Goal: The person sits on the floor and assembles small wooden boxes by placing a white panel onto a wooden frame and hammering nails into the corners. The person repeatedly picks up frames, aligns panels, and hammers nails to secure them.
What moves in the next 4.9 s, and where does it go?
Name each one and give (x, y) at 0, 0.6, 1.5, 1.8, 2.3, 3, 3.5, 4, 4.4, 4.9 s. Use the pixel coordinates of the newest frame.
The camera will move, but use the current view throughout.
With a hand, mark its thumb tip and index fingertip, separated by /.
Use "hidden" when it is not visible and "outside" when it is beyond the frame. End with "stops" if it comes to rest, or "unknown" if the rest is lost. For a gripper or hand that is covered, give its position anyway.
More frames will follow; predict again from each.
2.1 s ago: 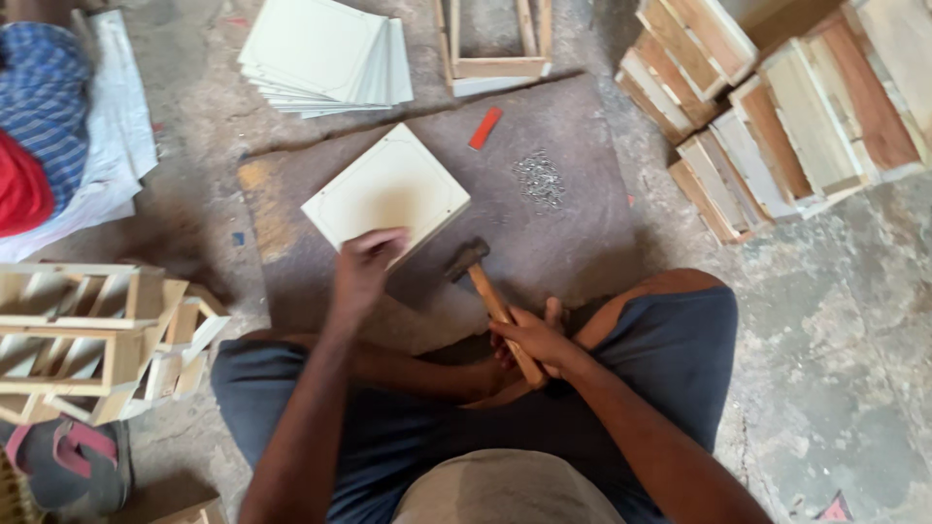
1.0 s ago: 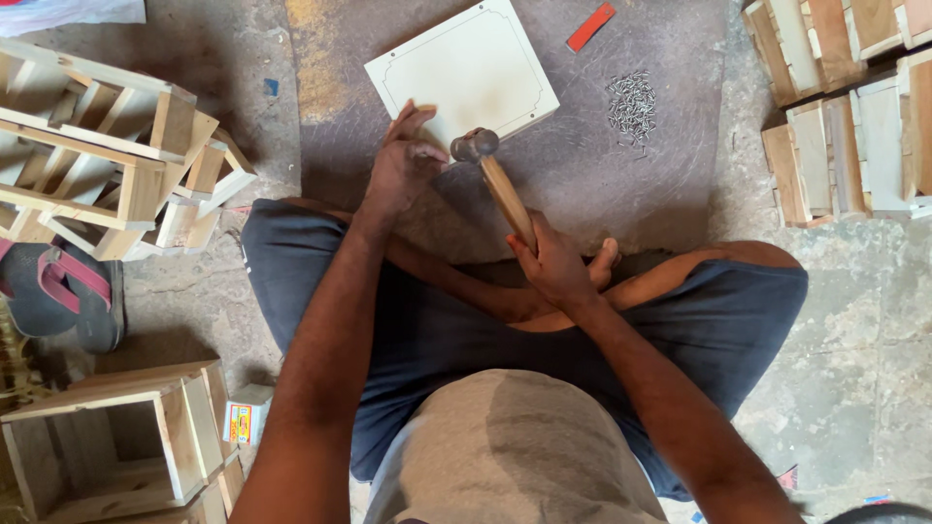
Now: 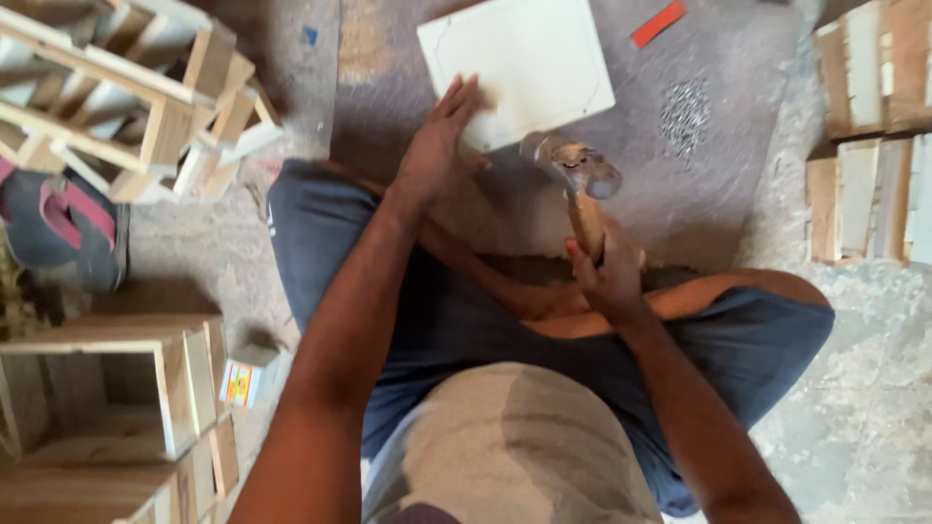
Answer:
wooden-handled hammer: (582, 207) (560, 215) (532, 193) (543, 184) (786, 368) (570, 167) (544, 263) (562, 275) (582, 287) (582, 287)
wooden box with white panel: (515, 70) (506, 75) (506, 74) (510, 74) (509, 86) (500, 70) (543, 153) (601, 262) (848, 393) (911, 386)
left hand: (479, 169)/(484, 118) (455, 131)/(461, 122) (480, 160)/(479, 155) (481, 159)/(483, 153) (471, 173)/(467, 85) (466, 169)/(461, 87) (506, 144)/(494, 104) (570, 288)/(557, 197) (704, 455)/(711, 386) (587, 261)/(577, 229)
right hand: (569, 244)/(584, 227) (552, 247)/(555, 250) (540, 236)/(551, 220) (546, 229)/(555, 216) (614, 279)/(621, 249) (565, 221)/(577, 219) (526, 285)/(537, 290) (651, 314)/(663, 265) (875, 455)/(877, 445) (879, 411)/(905, 443)

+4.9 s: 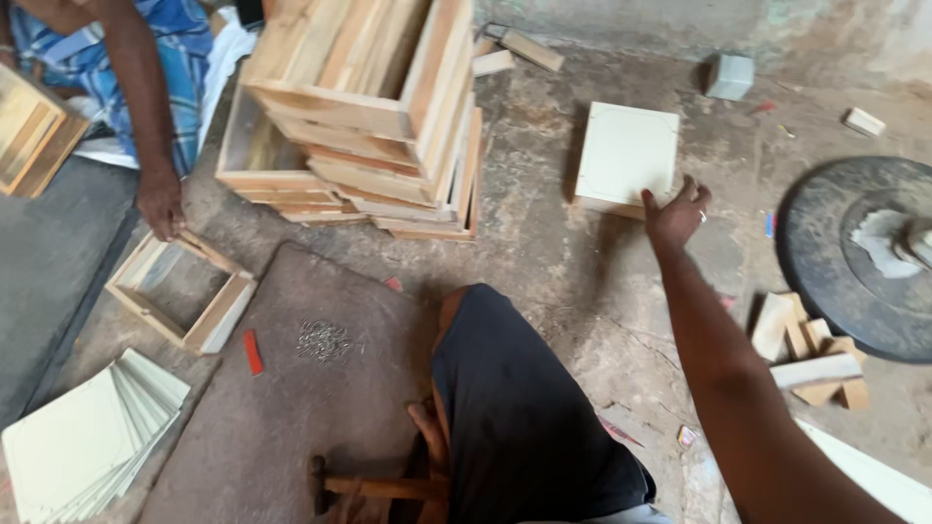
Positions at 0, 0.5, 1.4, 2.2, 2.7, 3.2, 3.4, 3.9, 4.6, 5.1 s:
wooden-handled hammer: (373, 488) (373, 488) (357, 451) (402, 358) (424, 359) (420, 415) (450, 430) stops
wooden box with white panel: (628, 159) (663, 152) stops
slatted wooden box frame: (361, 65) (320, 38) outside (239, 496) (263, 473) (256, 483) (243, 509) outside outside (249, 499)
white panel with line border: (61, 444) (61, 444) (61, 444) (61, 444) (61, 444) (61, 444) (61, 444) (61, 444) (104, 406) (226, 502)
left hand: (375, 444)/(364, 425) (360, 490)/(358, 479) (210, 513)/(150, 482) (227, 462)/(201, 440) (310, 448)/(293, 438) (307, 455)/(288, 447) (294, 473)/(268, 463) outside outside outside
right hand: (642, 192)/(684, 175) (378, 121)/(370, 58) (389, 469)/(391, 453) (425, 423)/(430, 416) (418, 419)/(425, 418) (416, 460)/(412, 417) (399, 461)/(379, 412) (293, 479)/(270, 430) (181, 401)/(151, 386) (318, 457)/(284, 469)

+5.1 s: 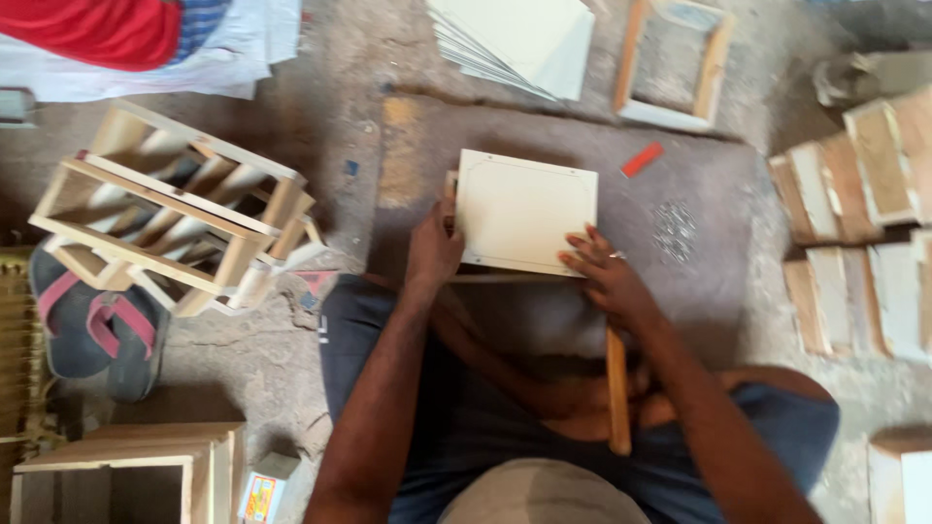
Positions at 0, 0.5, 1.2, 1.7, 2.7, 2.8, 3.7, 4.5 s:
slatted wooden box frame: (517, 226) (524, 237) (536, 220) (550, 214) (551, 210) (553, 209) (553, 221) (543, 225)
white panel with line border: (527, 213) (525, 228) (538, 211) (552, 208) (551, 206) (553, 207) (551, 217) (545, 220)
left hand: (466, 221)/(457, 197) (457, 273)/(463, 257) (469, 265)/(473, 248) (548, 216)/(540, 187) (588, 168)/(578, 153) (590, 168)/(580, 154) (687, 251)/(690, 246) (580, 272)/(583, 264)
right hand: (580, 277)/(563, 252) (583, 288)/(589, 267) (591, 274)/(597, 259) (594, 270)/(598, 253) (599, 272)/(604, 254) (599, 272)/(605, 254) (603, 275)/(599, 269) (596, 280)/(603, 259)

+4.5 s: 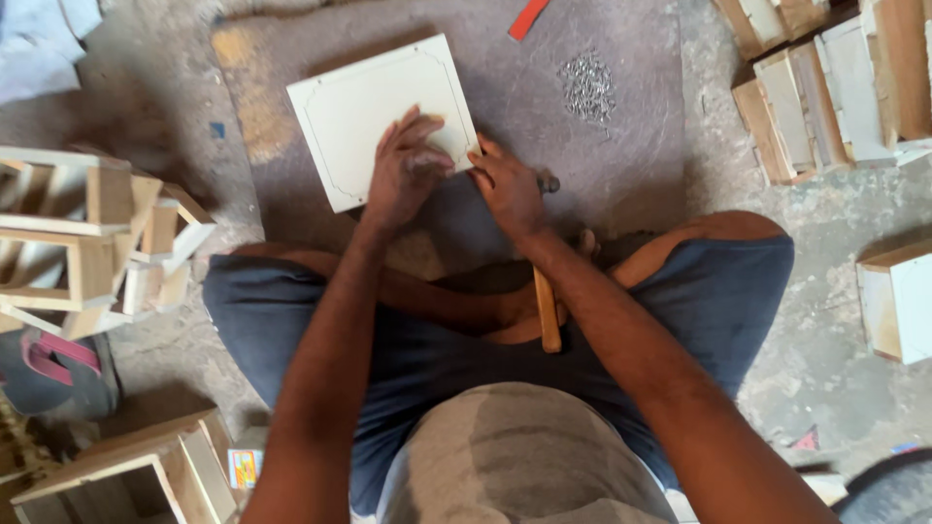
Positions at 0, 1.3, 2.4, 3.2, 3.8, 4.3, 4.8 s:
wooden-handled hammer: (545, 284) (494, 196) (549, 225) (581, 236) (620, 225) (609, 278) (609, 278)
slatted wooden box frame: (386, 131) (383, 125) (408, 101) (410, 109) (410, 109) (432, 145) (421, 122)
white panel with line border: (384, 124) (381, 117) (406, 94) (409, 103) (409, 103) (433, 140) (421, 117)
left hand: (450, 172)/(449, 162) (439, 177)/(436, 104) (380, 193)/(373, 158) (583, 106)/(568, 89) (469, 46)/(468, 38) (380, 161)/(372, 164) (384, 183)/(375, 181)
right hand: (470, 175)/(470, 149) (513, 237)/(517, 218) (535, 252)/(552, 255) (526, 256)/(552, 228) (534, 221)/(539, 203) (475, 149)/(484, 140) (494, 160)/(498, 151)

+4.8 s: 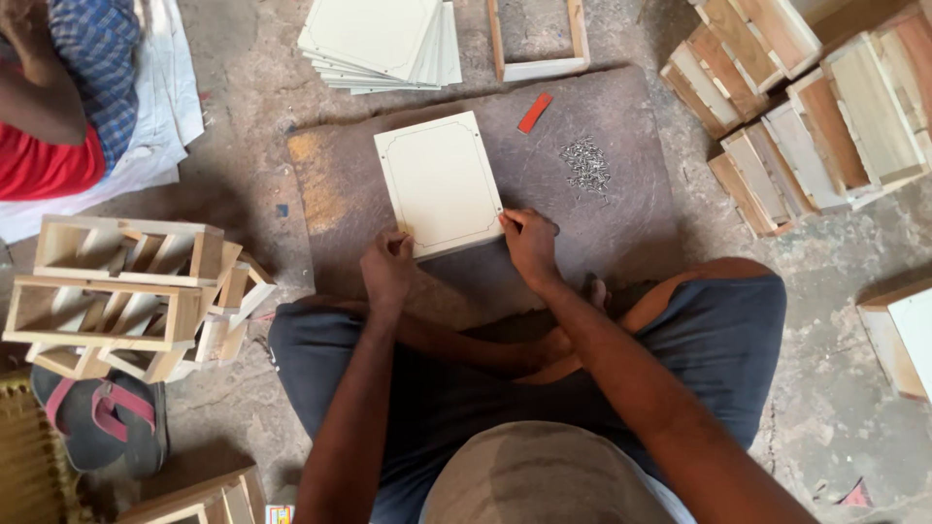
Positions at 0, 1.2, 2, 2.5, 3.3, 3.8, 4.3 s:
wooden-handled hammer: (598, 263) (598, 263) (598, 263) (552, 206) (571, 189) (579, 176) (558, 187)
left hand: (409, 238)/(401, 237) (403, 224)/(403, 222) (488, 209)/(488, 203) (488, 210)/(490, 203) (495, 232)/(478, 162) (495, 233)/(478, 161) (493, 235)/(481, 170)
right hand: (500, 216)/(502, 210) (494, 218)/(497, 213) (497, 217)/(500, 209) (545, 277)/(558, 260) (554, 263)/(562, 236) (562, 243)/(572, 229) (553, 261)/(564, 256)

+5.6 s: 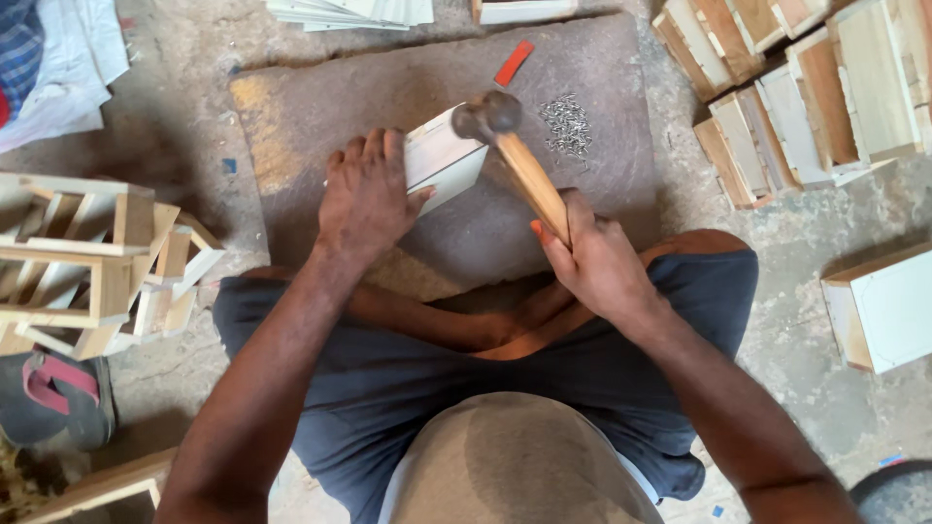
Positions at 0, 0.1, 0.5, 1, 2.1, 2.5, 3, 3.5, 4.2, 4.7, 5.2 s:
wooden-handled hammer: (527, 172) (517, 165) (557, 174) (598, 201) (551, 264) (560, 263) (552, 267) (550, 260) (531, 192) (531, 188) (549, 253)
slatted wooden box frame: (415, 163) (419, 168) (407, 162) (419, 162) (395, 156) (405, 156) (405, 156) (398, 140) (400, 144) (397, 145) (431, 135)
white panel with line border: (441, 183) (445, 185) (418, 178) (420, 158) (395, 151) (405, 151) (405, 151) (397, 137) (400, 143) (397, 143) (429, 131)
left hand: (431, 194)/(390, 139) (429, 196)/(390, 141) (396, 175)/(358, 135) (485, 200)/(462, 130) (487, 180)/(472, 121) (561, 159)/(554, 158) (457, 161)/(456, 153) (460, 179)/(458, 171) (464, 186)/(464, 168) (460, 190)/(457, 122) (559, 142)/(553, 142)
right hand: (538, 221)/(556, 200) (533, 218)/(551, 199) (556, 222)/(569, 224) (578, 223)/(582, 239) (528, 277)/(542, 253) (537, 273)/(547, 248) (533, 279)/(543, 258) (540, 274)/(538, 274) (529, 234)/(540, 223) (534, 235)/(540, 230) (532, 270)/(539, 274)

